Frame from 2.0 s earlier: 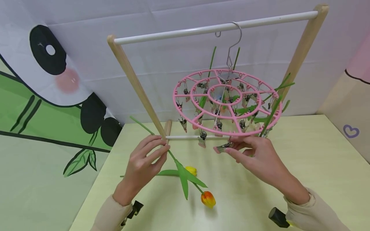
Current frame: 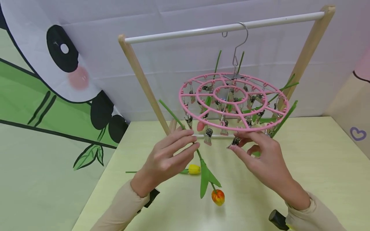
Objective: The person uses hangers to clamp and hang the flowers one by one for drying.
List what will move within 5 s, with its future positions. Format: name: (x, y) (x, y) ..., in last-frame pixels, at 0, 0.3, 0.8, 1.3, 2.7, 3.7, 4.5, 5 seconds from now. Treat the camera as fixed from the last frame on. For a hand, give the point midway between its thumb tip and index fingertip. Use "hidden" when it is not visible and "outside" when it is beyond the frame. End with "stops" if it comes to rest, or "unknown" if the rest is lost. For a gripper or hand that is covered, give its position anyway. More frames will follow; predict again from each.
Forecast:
orange-red artificial tulip: (202, 162) (208, 162) (214, 161) (220, 160) (221, 156) (217, 157) (208, 157) (205, 157)
left hand: (192, 147) (199, 146) (207, 146) (215, 147) (203, 139) (206, 139) (198, 140) (194, 139)
right hand: (227, 142) (231, 144) (227, 145) (214, 157) (214, 156) (219, 149) (207, 142) (214, 146)

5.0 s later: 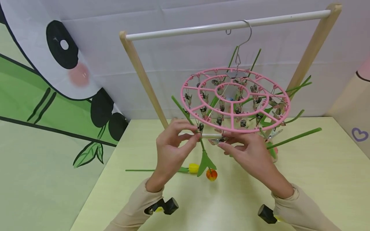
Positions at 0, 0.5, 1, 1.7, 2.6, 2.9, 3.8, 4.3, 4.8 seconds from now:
orange-red artificial tulip: (204, 151) (206, 151) (209, 149) (215, 151) (220, 152) (225, 155) (245, 159) (255, 165) (270, 167)
pink round clip hanger: (234, 94) (234, 95) (234, 95) (233, 95) (234, 95) (234, 95) (236, 98) (239, 99) (241, 99)
left hand: (193, 133) (194, 132) (197, 132) (202, 131) (205, 136) (200, 145) (176, 158) (170, 160) (167, 163)
right hand: (214, 141) (223, 145) (228, 144) (226, 145) (226, 144) (228, 144) (246, 142) (255, 142) (266, 145)

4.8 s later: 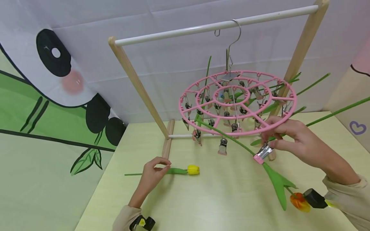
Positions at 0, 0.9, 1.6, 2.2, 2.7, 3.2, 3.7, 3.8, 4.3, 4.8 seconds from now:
orange-red artificial tulip: (264, 164) (249, 157) (242, 152) (235, 151) (211, 150) stops
yellow artificial tulip: (168, 171) (168, 171) (165, 169) (165, 169) (163, 168) (160, 170) (158, 165) (157, 164) (158, 162) (163, 163)
pink round clip hanger: (234, 98) (232, 96) (230, 95) (229, 95) (224, 94) (224, 92) (223, 93) (221, 94) stops
left hand: (165, 164) (157, 171) (153, 171) (153, 171) (153, 170) (150, 168) (147, 163) (146, 162) (145, 158) (148, 156)
right hand: (260, 142) (254, 141) (246, 139) (244, 141) (240, 143) (221, 134) (220, 137) (224, 137) (232, 134) (245, 130)

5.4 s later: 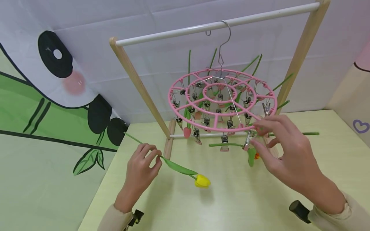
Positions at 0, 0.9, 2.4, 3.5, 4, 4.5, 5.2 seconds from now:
yellow artificial tulip: (167, 161) (169, 162) (179, 162) (197, 172) stops
left hand: (153, 156) (157, 155) (170, 157) (175, 149) (181, 151) (192, 157) (191, 170)
right hand: (245, 135) (220, 155) (227, 143) (226, 145) (226, 143) (225, 144) (228, 146)

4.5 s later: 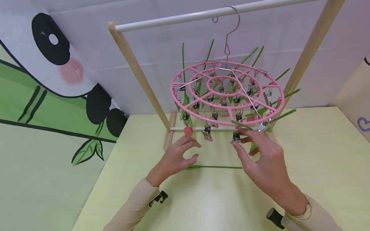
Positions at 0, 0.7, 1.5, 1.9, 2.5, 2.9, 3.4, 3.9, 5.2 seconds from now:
yellow artificial tulip: (199, 166) (199, 166) (201, 165) (202, 165) (204, 169) (204, 169) (212, 170) (226, 170) (214, 166)
left hand: (194, 151) (192, 163) (190, 166) (191, 166) (192, 169) (193, 169) (198, 171) (202, 171) (203, 162)
right hand: (230, 138) (233, 141) (236, 140) (240, 141) (245, 144) (240, 153) (227, 159) (228, 155) (206, 150)

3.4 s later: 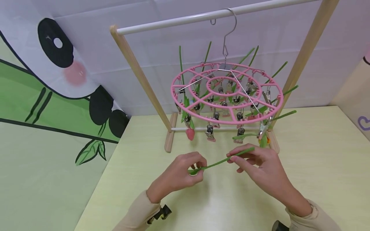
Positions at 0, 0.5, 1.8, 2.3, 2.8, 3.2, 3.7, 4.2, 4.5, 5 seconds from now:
yellow artificial tulip: (209, 167) (221, 164) (208, 160) (198, 153) (193, 149) (191, 148) (191, 152) (189, 146) stops
left hand: (198, 169) (201, 169) (202, 160) (192, 153) (187, 150) (185, 147) (184, 141) (181, 134) (181, 135) (181, 132)
right hand: (226, 157) (227, 152) (204, 147) (205, 151) (212, 149) (222, 145) (230, 133) (232, 136) (233, 138) (236, 137)

